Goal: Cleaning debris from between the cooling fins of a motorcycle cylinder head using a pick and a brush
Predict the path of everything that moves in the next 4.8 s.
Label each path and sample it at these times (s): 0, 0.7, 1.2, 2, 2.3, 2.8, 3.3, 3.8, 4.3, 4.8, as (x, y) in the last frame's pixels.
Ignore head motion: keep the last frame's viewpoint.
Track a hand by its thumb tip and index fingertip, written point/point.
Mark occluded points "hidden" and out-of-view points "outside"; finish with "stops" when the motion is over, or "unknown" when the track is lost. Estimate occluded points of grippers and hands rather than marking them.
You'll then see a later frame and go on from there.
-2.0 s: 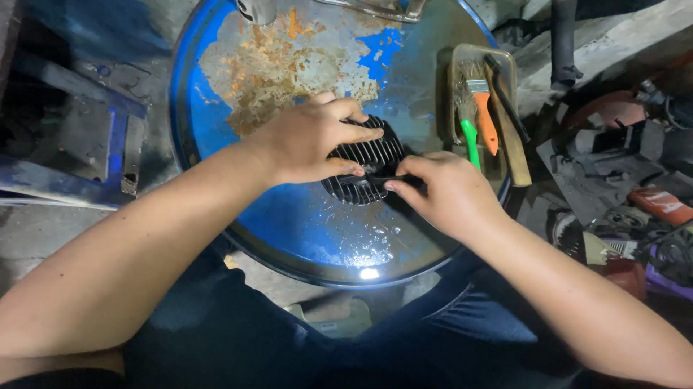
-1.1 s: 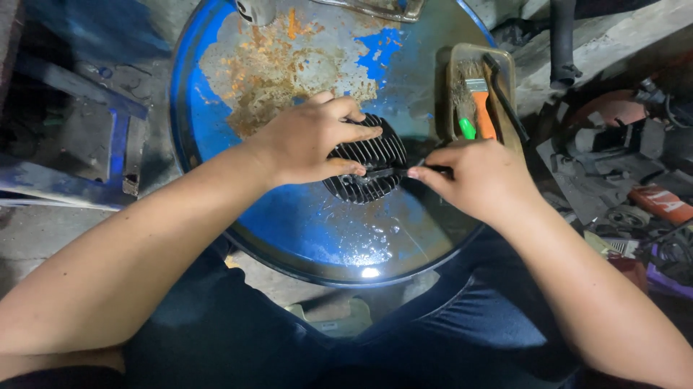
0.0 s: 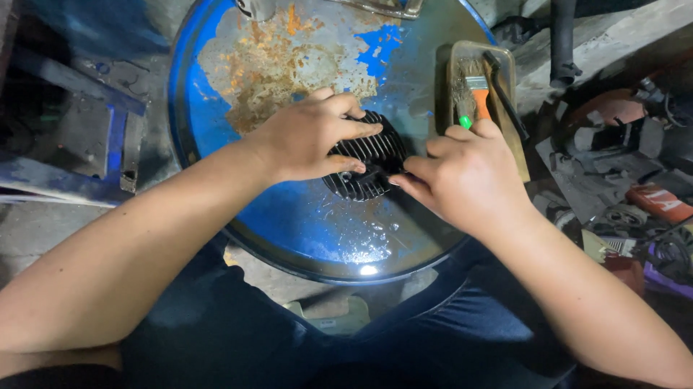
thin flat metal pick: (398, 172) (398, 166) (400, 162) (398, 165) (402, 164) (409, 171) (410, 182) (395, 183) (397, 184) (402, 184)
right hand: (398, 175)/(416, 171) (401, 172)/(413, 165) (400, 167)/(415, 161) (398, 171)/(415, 164) (409, 173)/(426, 167) (437, 179)/(426, 169) (436, 197)/(425, 186) (418, 202)/(400, 190) (421, 205)/(406, 197) (431, 204)/(416, 197)

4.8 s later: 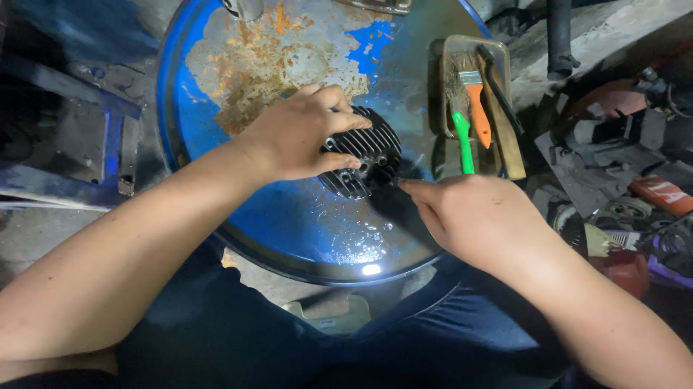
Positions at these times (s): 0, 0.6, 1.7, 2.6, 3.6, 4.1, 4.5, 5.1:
thin flat metal pick: (395, 182) (381, 178) (396, 178) (393, 180) (390, 177) stops
right hand: (425, 202)/(410, 194) (413, 206)/(389, 189) (423, 200)/(408, 192) (425, 200)/(406, 189) (422, 200)/(400, 185) (415, 198)/(396, 181) (416, 197)/(398, 180) (418, 199)/(398, 187)

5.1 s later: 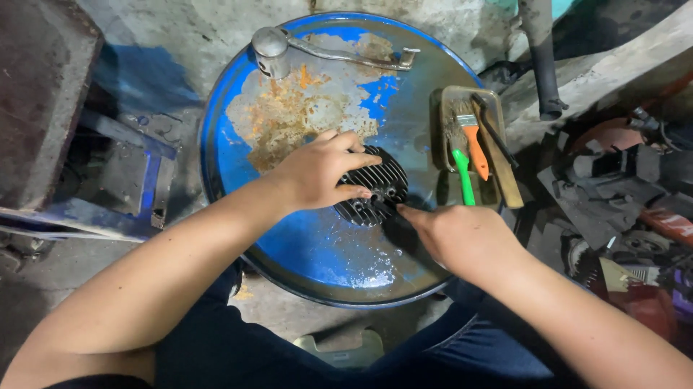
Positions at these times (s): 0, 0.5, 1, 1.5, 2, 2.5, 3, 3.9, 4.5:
thin flat metal pick: (395, 206) (398, 210) (400, 205) (396, 204) (391, 203) (391, 205) (403, 204) (403, 188) (400, 188)
right hand: (424, 227)/(406, 217) (425, 228)/(409, 219) (427, 227)/(411, 217) (419, 224)/(402, 213) (416, 226)/(400, 211) (413, 225)/(399, 213) (416, 214)/(416, 209) (408, 193)/(418, 185) (405, 189)/(422, 181)

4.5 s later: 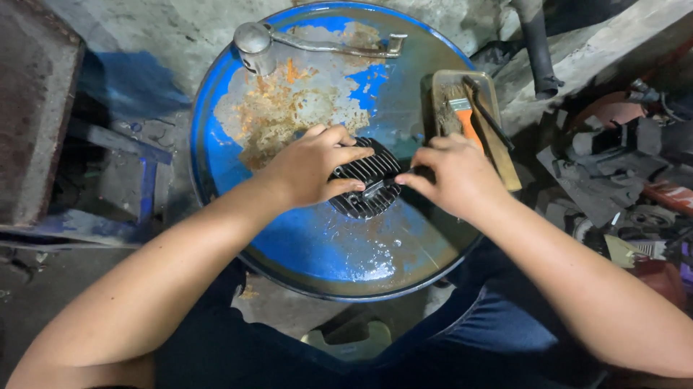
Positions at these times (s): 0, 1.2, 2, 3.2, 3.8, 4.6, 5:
right hand: (400, 178)/(417, 170) (406, 184)/(417, 172) (411, 190)/(419, 182) (404, 179)/(413, 170) (405, 172)/(420, 166) (403, 172)/(420, 170) (393, 178)/(413, 174)

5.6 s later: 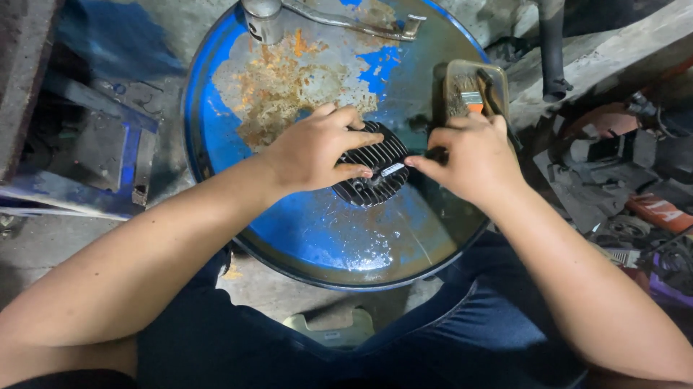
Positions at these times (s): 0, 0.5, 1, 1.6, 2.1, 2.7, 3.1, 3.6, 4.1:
thin flat metal pick: (407, 163) (403, 166) (396, 174) (398, 172) stops
right hand: (413, 162)/(433, 153) (408, 170)/(428, 159) (395, 178)/(415, 166) (401, 177)/(422, 165) (403, 175)/(426, 162) (405, 174)/(426, 162) (405, 169)/(430, 159) (412, 170)/(434, 159) (405, 177)/(426, 165)

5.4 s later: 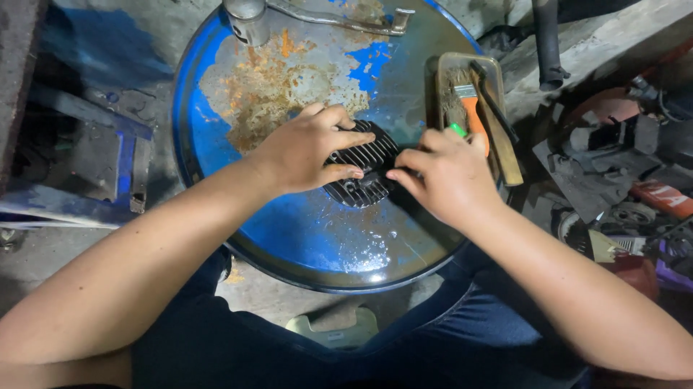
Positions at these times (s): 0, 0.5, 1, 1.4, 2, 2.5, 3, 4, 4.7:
right hand: (395, 175)/(404, 169) (398, 175)/(407, 168) (398, 174)/(409, 166) (398, 175)/(407, 167) (398, 177)/(418, 167) (387, 183)/(402, 175) (392, 183)/(404, 178) (384, 178)/(402, 170) (389, 177)/(409, 171)

